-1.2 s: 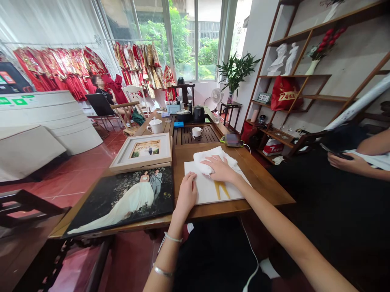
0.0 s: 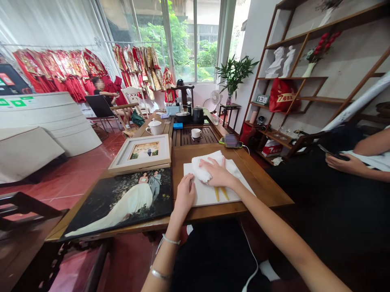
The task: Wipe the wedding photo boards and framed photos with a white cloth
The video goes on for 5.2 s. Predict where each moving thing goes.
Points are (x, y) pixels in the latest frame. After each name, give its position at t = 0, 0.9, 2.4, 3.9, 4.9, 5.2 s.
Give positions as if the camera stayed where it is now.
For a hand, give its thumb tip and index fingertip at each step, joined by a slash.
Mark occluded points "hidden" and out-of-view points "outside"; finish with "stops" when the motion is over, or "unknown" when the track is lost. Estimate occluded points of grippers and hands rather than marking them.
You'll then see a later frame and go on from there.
white cloth: (207, 167) (208, 169) (240, 177) (234, 169) (234, 174) (231, 167)
right hand: (205, 181)/(197, 168) (213, 184)/(197, 167) (233, 189)/(227, 174) (224, 169)/(223, 159) (244, 184)/(226, 172) (238, 179)/(223, 167)

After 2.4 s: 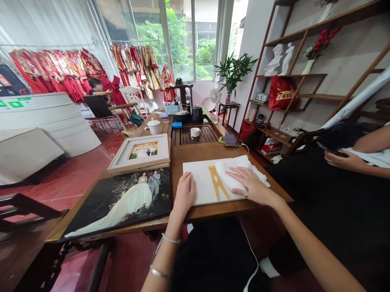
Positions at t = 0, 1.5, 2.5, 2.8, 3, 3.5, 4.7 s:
white cloth: (239, 175) (233, 168) (233, 172) (230, 166) (238, 179) (230, 166) (226, 174)
right hand: (231, 187)/(225, 173) (222, 168)/(221, 158) (242, 183)/(224, 170) (236, 177)/(221, 166) (249, 196)/(226, 183) (236, 178)/(221, 166) (232, 188)/(216, 176)

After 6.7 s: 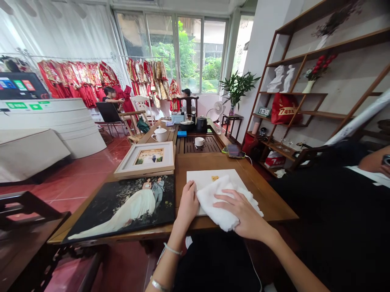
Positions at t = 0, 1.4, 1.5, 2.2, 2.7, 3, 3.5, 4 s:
white cloth: (225, 200) (221, 195) (214, 186) (212, 196) (238, 195) (230, 177) (230, 175) (239, 191)
left hand: (195, 192)/(198, 183) (196, 192)/(199, 184) (195, 191)/(198, 182) (192, 184)/(191, 174) (196, 192)/(201, 186) stops
right hand: (235, 222)/(213, 208) (224, 215)/(205, 197) (219, 203)/(204, 186) (217, 216)/(193, 203) (238, 212)/(221, 195) (231, 191)/(219, 176) (233, 189)/(219, 176) (249, 209)/(228, 193)

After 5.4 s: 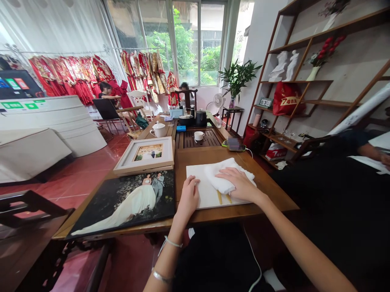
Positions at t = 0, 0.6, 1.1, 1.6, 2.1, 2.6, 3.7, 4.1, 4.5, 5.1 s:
white cloth: (228, 176) (211, 177) (222, 193) (207, 171) (222, 196) (208, 170) (240, 179) (234, 168) (240, 187) (232, 167)
right hand: (232, 190)/(215, 178) (220, 196)/(202, 185) (239, 212)/(214, 201) (213, 187)/(200, 176) (238, 216)/(212, 206) (207, 185)/(200, 173) (240, 193)/(229, 178) (233, 181)/(224, 167) (256, 207)/(231, 186) (230, 178)/(225, 167)

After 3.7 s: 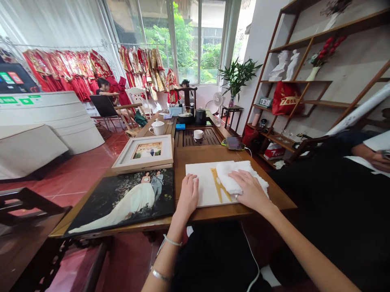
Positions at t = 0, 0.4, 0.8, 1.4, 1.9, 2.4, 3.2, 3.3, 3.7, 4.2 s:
white cloth: (240, 178) (234, 167) (240, 186) (232, 166) (232, 185) (227, 182) (212, 194) (223, 194) (253, 180) (252, 180)
left hand: (196, 180)/(199, 178) (197, 185)/(199, 179) (197, 185)/(199, 179) (197, 185)/(199, 179) (197, 185)/(199, 179) (197, 185)/(199, 179) (187, 175)/(185, 169) (191, 178)/(188, 171) (195, 180)/(189, 174) (202, 181)/(194, 171)
right hand: (239, 192)/(228, 176) (233, 180)/(223, 166) (255, 206)/(230, 185) (230, 177)/(224, 165) (233, 202)/(221, 187) (232, 196)/(218, 180) (221, 209)/(201, 201) (237, 211)/(215, 202) (260, 197)/(243, 181) (262, 198)/(243, 180)

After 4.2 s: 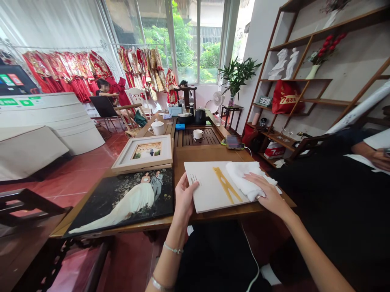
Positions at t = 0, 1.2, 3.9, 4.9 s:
white cloth: (250, 179) (266, 194) (266, 194) (246, 186)
white photo board with gold stand: (222, 184) (228, 155) (198, 152) (199, 152)
large dark wedding photo board: (127, 199) (127, 199) (162, 206) (188, 195)
left hand: (200, 181)/(193, 170) (232, 171)/(223, 150) (129, 222)/(112, 220) (161, 192)/(158, 192)
right hand: (261, 196)/(242, 179) (225, 180)/(222, 169) (199, 157)/(194, 155) (245, 203)/(238, 174)

